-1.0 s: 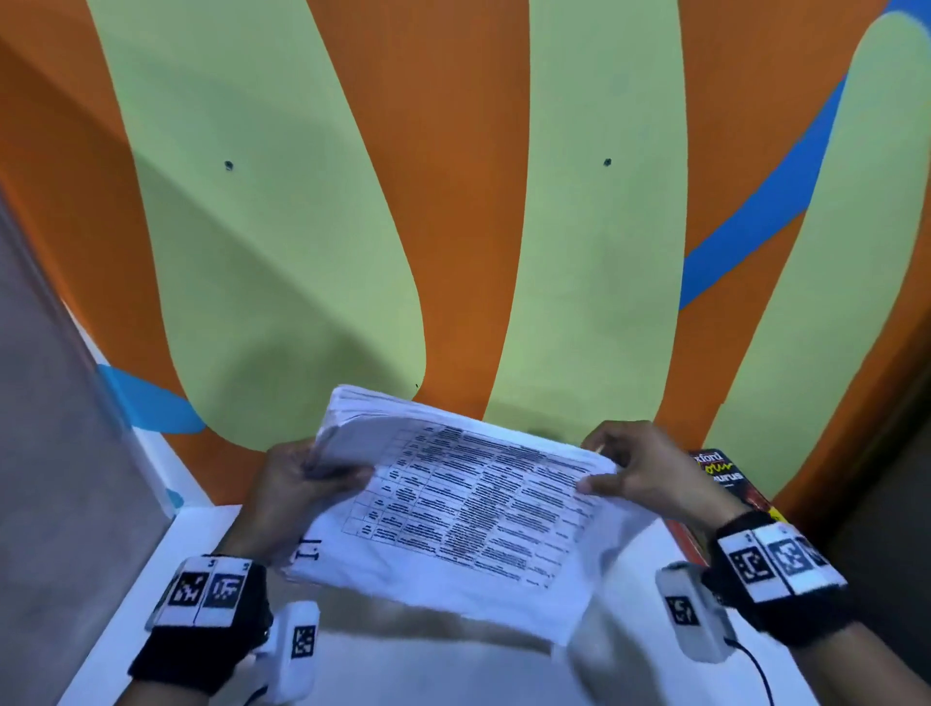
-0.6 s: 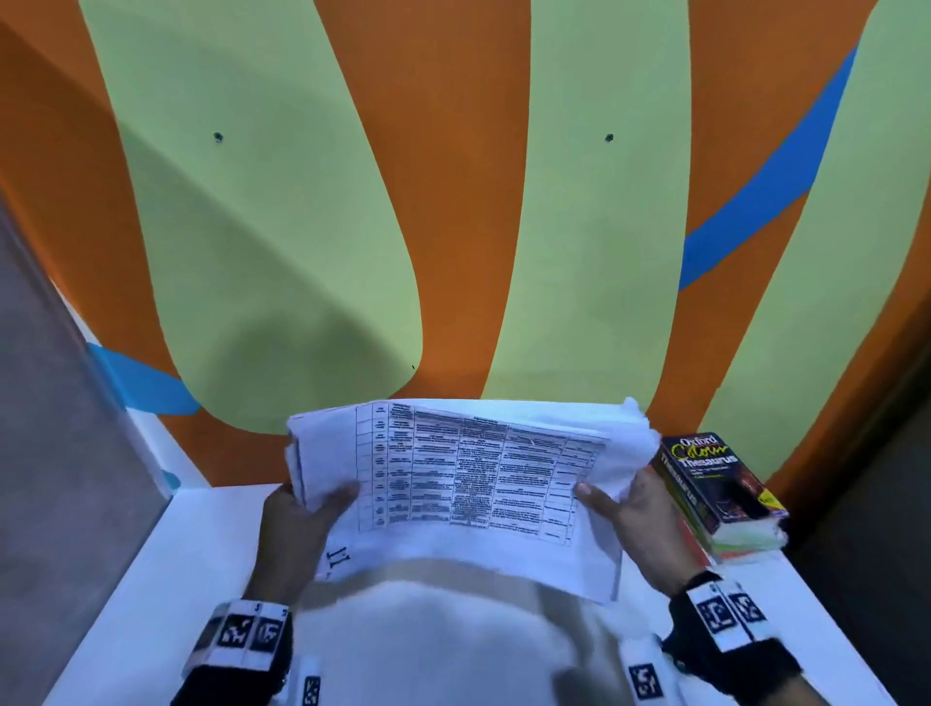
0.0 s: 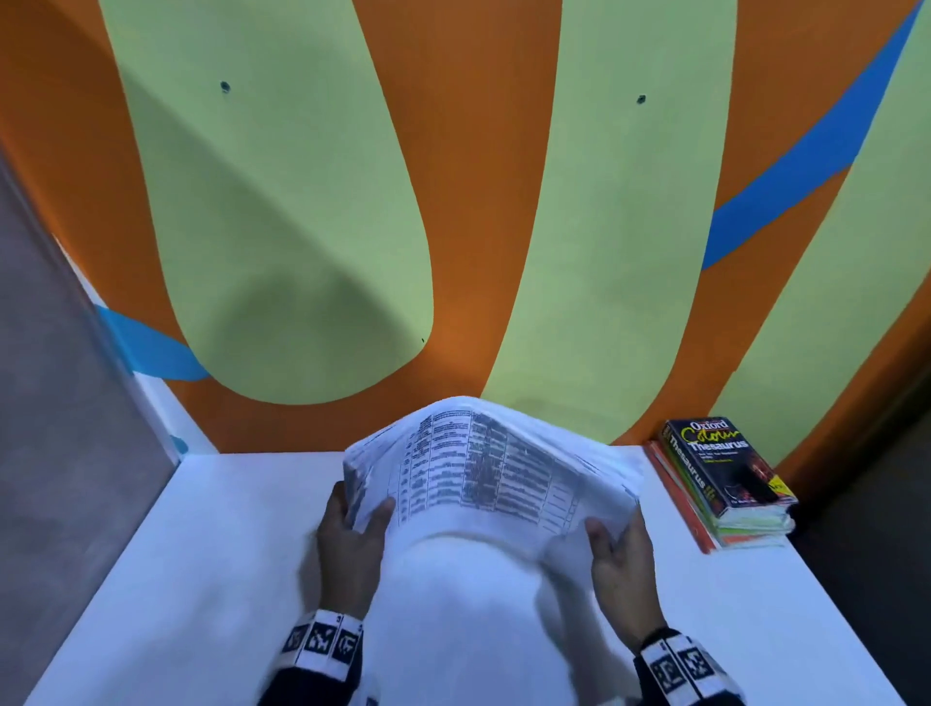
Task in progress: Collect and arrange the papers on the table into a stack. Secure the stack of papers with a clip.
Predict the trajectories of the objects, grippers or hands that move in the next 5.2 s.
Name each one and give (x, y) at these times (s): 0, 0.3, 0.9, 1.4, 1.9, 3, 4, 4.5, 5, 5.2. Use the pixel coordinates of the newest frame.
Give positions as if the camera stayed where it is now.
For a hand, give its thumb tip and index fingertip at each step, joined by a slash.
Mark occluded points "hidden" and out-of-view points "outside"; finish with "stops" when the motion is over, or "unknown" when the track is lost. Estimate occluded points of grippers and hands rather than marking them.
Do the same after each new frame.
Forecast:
stack of printed papers: (487, 477) (485, 494) (482, 509) (499, 454) (485, 415) (493, 448) (523, 474) stops
black binder clip: (752, 483) (752, 483) (752, 483) (752, 483) (752, 483) (752, 483) hidden hidden (748, 467) (778, 376)
left hand: (393, 502)/(362, 475) (374, 495)/(354, 466) (386, 490)/(376, 468) (363, 447)/(363, 457) (444, 441)/(423, 404) (450, 465)/(436, 462) (460, 395)/(462, 393) (465, 396)/(470, 397) (474, 393)/(469, 402) (473, 394)/(464, 396)
right hand: (590, 523)/(599, 493) (589, 495)/(613, 477) (598, 510)/(601, 510) (617, 478)/(634, 504) (573, 506)/(564, 488) (570, 446)/(575, 426) (697, 503)/(734, 447) (723, 510)/(728, 472) (744, 505)/(752, 457) (776, 427)/(799, 343)

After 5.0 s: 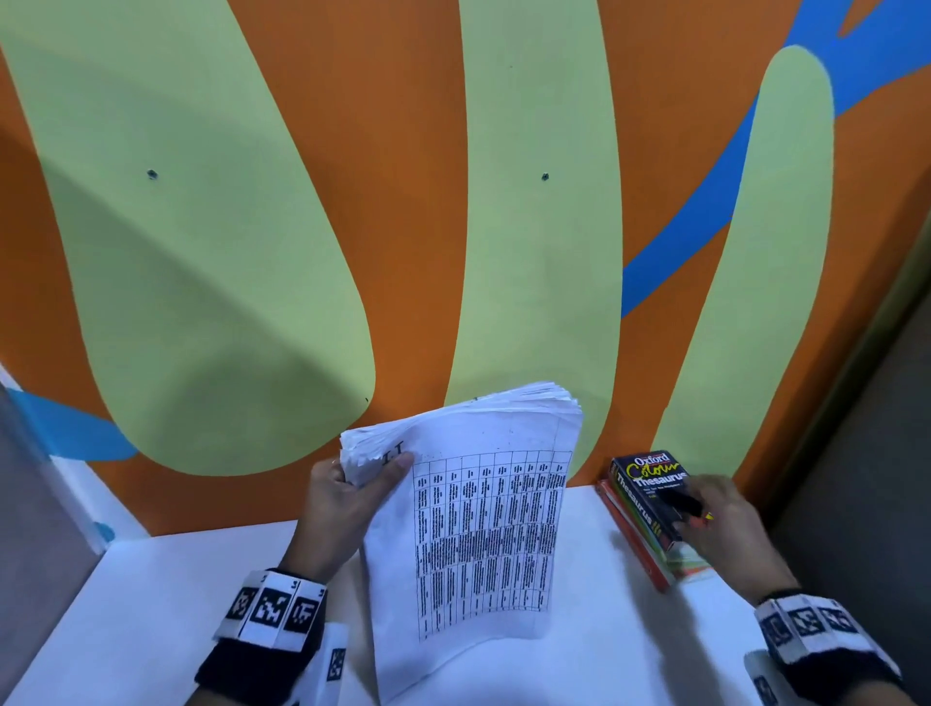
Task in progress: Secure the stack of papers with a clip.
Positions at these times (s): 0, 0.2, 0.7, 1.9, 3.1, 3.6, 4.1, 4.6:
stack of printed papers: (468, 536) (467, 533) (479, 547) (480, 557) (447, 484) (446, 500) (438, 587) (432, 637)
black binder clip: (681, 502) (676, 422) (501, 411) (459, 434) (415, 366) (417, 379) (404, 443) (408, 518)
left hand: (409, 455)/(406, 464) (407, 457)/(401, 458) (431, 468)/(432, 460) (429, 475)/(432, 475) (383, 406)/(369, 424) (400, 511)/(381, 536) (389, 574)/(380, 564) (376, 678)/(347, 600)
right hand: (686, 539)/(688, 490) (689, 466)/(699, 386) (514, 419)/(513, 377) (458, 452)/(430, 370) (526, 406)/(547, 368) (515, 498)/(522, 461) (511, 590)/(524, 594) (484, 681)/(504, 603)

